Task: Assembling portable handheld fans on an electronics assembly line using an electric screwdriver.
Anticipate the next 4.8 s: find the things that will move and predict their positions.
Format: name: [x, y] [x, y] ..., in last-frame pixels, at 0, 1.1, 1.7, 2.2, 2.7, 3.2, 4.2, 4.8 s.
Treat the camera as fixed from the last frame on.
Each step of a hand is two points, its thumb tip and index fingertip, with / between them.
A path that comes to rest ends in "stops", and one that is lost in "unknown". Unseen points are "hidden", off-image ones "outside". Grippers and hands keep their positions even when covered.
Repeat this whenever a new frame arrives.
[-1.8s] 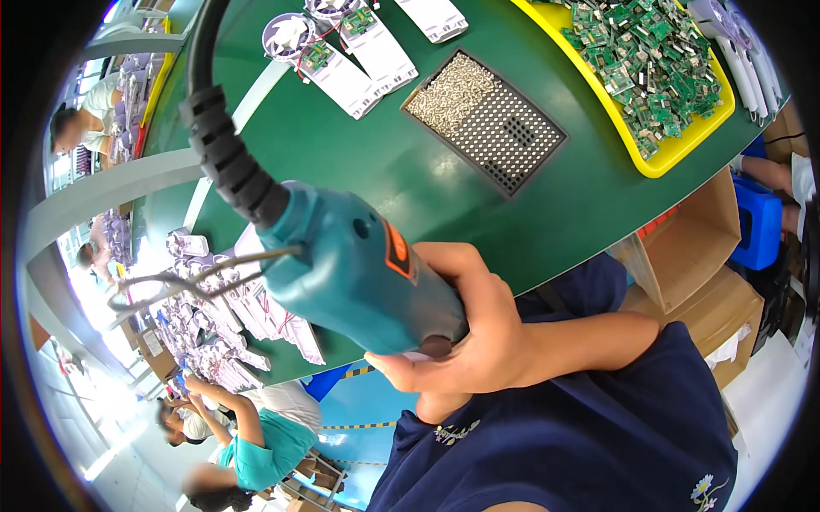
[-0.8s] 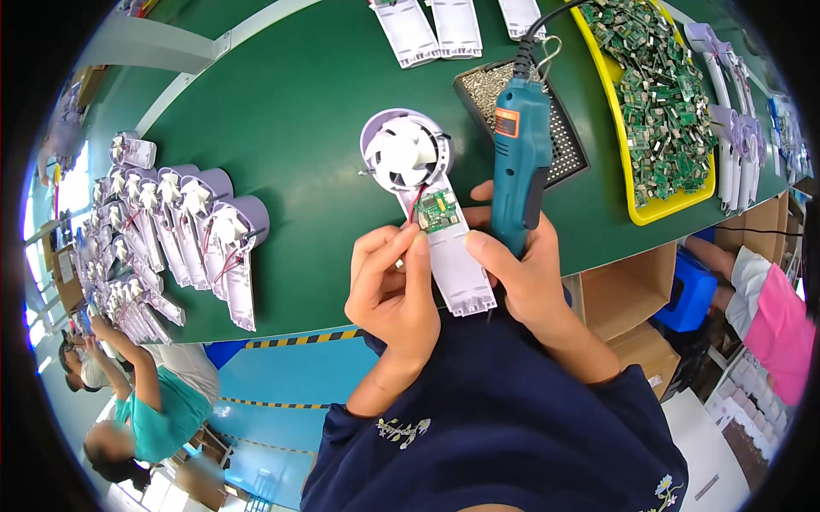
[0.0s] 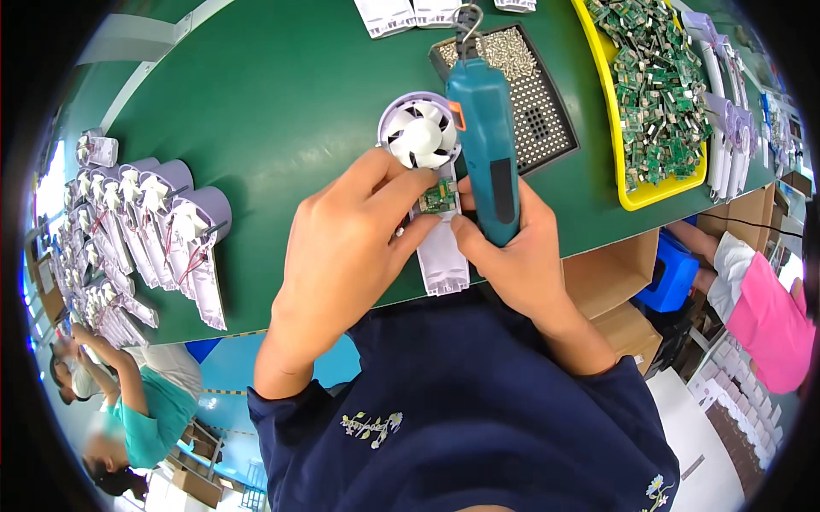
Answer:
teal electric screwdriver: [486, 147] [686, 289] [639, 314] [612, 335] [665, 298] [514, 165] [580, 18] outside
lilac handheld fan with circuit board: [430, 189] [438, 189] [446, 185] [447, 188] [446, 186] [429, 206] [359, 116] [323, 5]
left hand: [426, 223]/[427, 182] [439, 214]/[433, 183] [448, 212]/[443, 180] [450, 214]/[444, 184] [453, 217]/[444, 182] [440, 235]/[419, 201] [364, 144]/[342, 104] [312, 26]/outside
right hand: [457, 222]/[466, 186] [708, 377]/[696, 217] [642, 428]/[684, 273] [623, 444]/[640, 290] [664, 367]/[672, 213] [462, 234]/[461, 189] [556, 87]/[566, 63] [641, 28]/[656, 19]

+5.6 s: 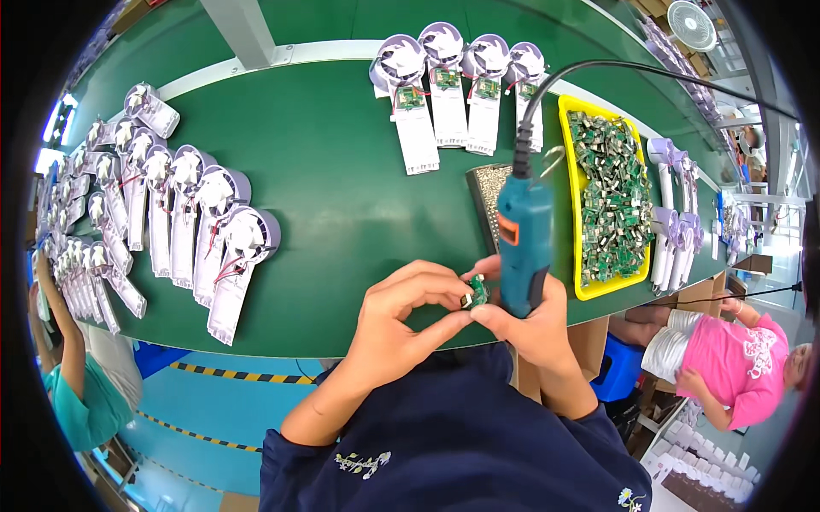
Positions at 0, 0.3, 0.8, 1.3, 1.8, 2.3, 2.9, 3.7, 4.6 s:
teal electric screwdriver: [524, 243] [532, 266] [536, 275] [526, 266] [519, 244] [519, 278] [531, 288] [511, 274] [429, 277]
lilac handheld fan housing: [238, 269] [238, 269] [238, 269] [238, 269] [238, 269] [238, 269] [238, 269] [242, 269] [400, 292]
small green circuit board: [475, 292] [474, 303] [470, 298] [464, 290] [470, 296] [465, 315] [469, 312] [460, 302] hidden
left hand: [468, 315]/[470, 288] [457, 318]/[458, 300] [450, 302]/[450, 289] [442, 294]/[445, 281] [448, 306]/[460, 281] [450, 313]/[453, 297] [449, 318]/[447, 301] [253, 270]/[250, 265] [383, 282]/[374, 279]
right hand: [473, 310]/[481, 264] [468, 321]/[478, 274] [456, 318]/[478, 276] [451, 306]/[475, 263] [477, 293]/[468, 284] [460, 336]/[469, 276] [453, 337]/[464, 291] [456, 322]/[461, 286] [438, 319]/[438, 277]

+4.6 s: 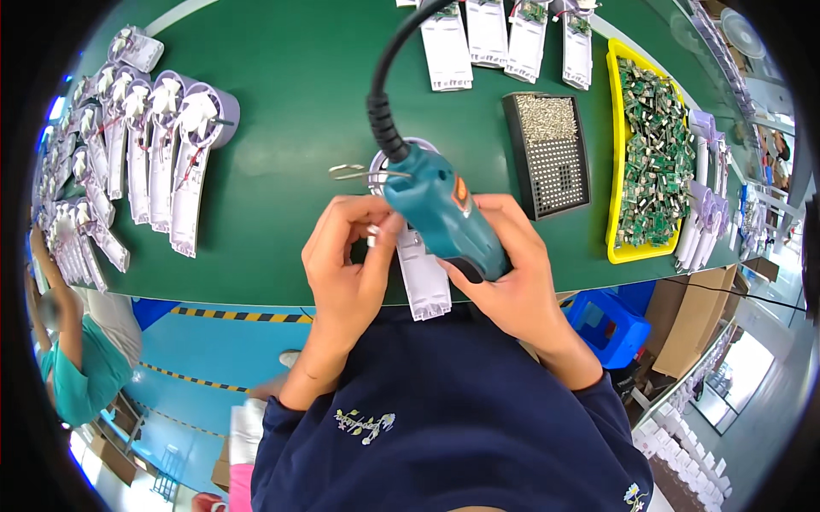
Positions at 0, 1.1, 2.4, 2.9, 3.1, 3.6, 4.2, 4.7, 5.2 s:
teal electric screwdriver: [448, 215] [490, 169] [469, 169] [460, 170] [458, 171] [451, 160] [718, 266] [696, 228] [699, 229]
lilac handheld fan housing: [413, 230] [417, 226] [416, 223] [417, 220] [417, 218] [416, 216] [452, 202] [463, 195] [464, 195]
small green circuit board: hidden [422, 234] [423, 232] [422, 229] [423, 227] [416, 228] [453, 210] [461, 203] [463, 203]
left hand: [392, 218]/[382, 213] [396, 228]/[385, 215] [398, 233]/[392, 224] [396, 229]/[390, 221] [397, 226]/[391, 218] [410, 241]/[412, 209] [442, 228]/[443, 194] [456, 224]/[450, 192] [459, 223]/[454, 190]
right hand: [456, 266]/[459, 216] [436, 238]/[457, 211] [430, 230]/[444, 211] [429, 230]/[446, 216] [428, 227]/[445, 213] [427, 222]/[443, 210] [720, 347]/[732, 228] [708, 303]/[704, 179] [701, 303]/[689, 169]

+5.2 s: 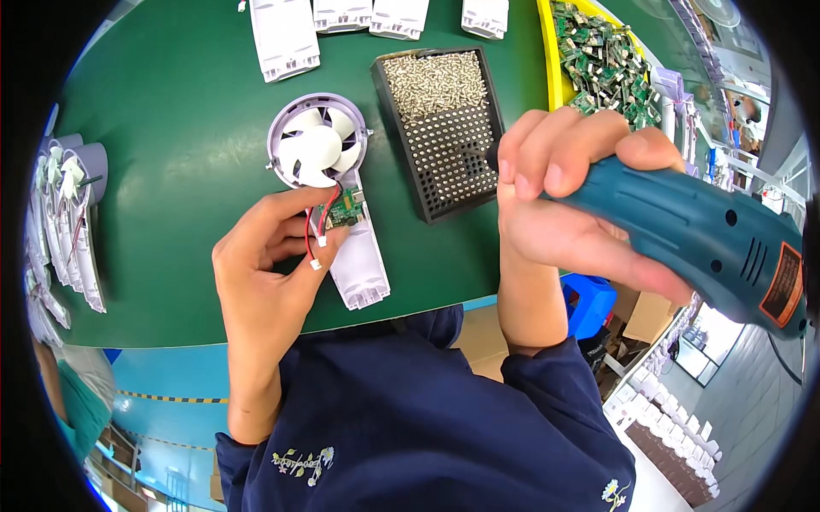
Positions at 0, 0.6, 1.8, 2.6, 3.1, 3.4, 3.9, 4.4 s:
teal electric screwdriver: [673, 230] [617, 357] [476, 207] [465, 194] [431, 196] [413, 196] [420, 190] [420, 166]
lilac handheld fan housing: [337, 201] [361, 192] [354, 228] [366, 222] [338, 233] [325, 233] [330, 222] [340, 198]
small green circuit board: [342, 209] [366, 201] [357, 233] [372, 232] [347, 238] [332, 240] [338, 227] [348, 198]
left hand: [340, 234]/[327, 196] [360, 226]/[357, 185] [354, 254]/[343, 216] [348, 246]/[352, 213] [324, 254]/[316, 225] [312, 256]/[304, 226] [317, 246]/[309, 215] [275, 212]/[231, 126]
right hand: [670, 323]/[660, 142] [620, 441]/[649, 328] [401, 259]/[418, 218] [391, 257]/[402, 241] [369, 256]/[379, 244] [354, 260]/[367, 252] [356, 252]/[367, 232] [356, 228]/[377, 211]

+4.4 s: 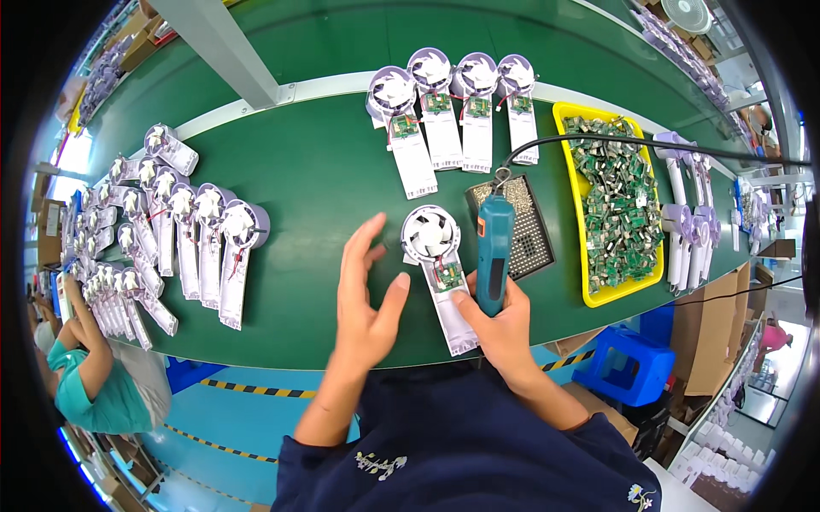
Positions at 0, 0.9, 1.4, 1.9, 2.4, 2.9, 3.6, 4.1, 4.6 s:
teal electric screwdriver: [493, 253] [482, 245] [474, 243] [466, 256] [482, 255] stops
lilac handheld fan housing: [443, 275] [445, 268] [441, 271] [435, 282] [445, 281] [447, 286] [451, 286] stops
left hand: [406, 279]/[381, 222] [428, 278]/[449, 233] [431, 277]/[436, 266] [418, 270]/[415, 264] [423, 280]/[421, 260] [418, 278]/[426, 218] [433, 291]/[443, 259] [432, 283]/[433, 274] [433, 281]/[433, 272]
right hand: [455, 294]/[467, 285] [457, 284]/[467, 279] [451, 286]/[458, 274] [446, 297]/[450, 283] [454, 295]/[458, 279] [460, 299]/[462, 282] [464, 296]/[467, 278] stops

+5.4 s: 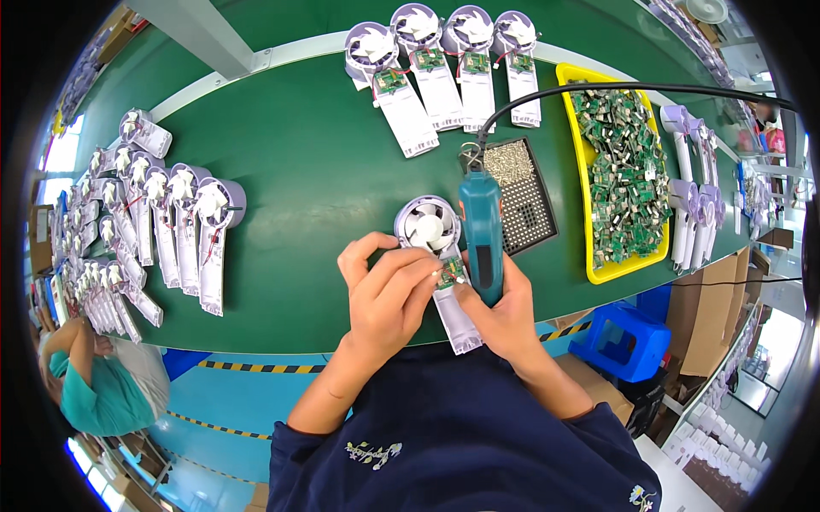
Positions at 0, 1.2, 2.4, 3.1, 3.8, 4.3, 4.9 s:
teal electric screwdriver: [482, 238] [469, 227] [463, 217] [475, 239] [598, 154] [577, 149] [601, 145]
lilac handheld fan housing: [443, 270] [437, 263] [409, 246] [325, 101] [322, 85] stops
lilac handheld fan housing: [214, 241] [214, 241] [214, 241] [214, 241] [212, 231] [258, 246] [369, 264]
small green circuit board: [450, 271] [445, 263] [413, 246] [327, 96] [324, 80] stops
left hand: [431, 269]/[430, 265] [416, 271]/[426, 253] [377, 231]/[381, 229] [288, 85]/[291, 82] [214, 253]/[199, 235] [275, 274]/[264, 254] [377, 295]/[375, 267]
right hand: [460, 285]/[466, 260] [447, 276]/[453, 261] [442, 262]/[442, 250] [453, 278]/[451, 263] [605, 191]/[618, 167] [591, 189]/[602, 163] [600, 185]/[617, 166]

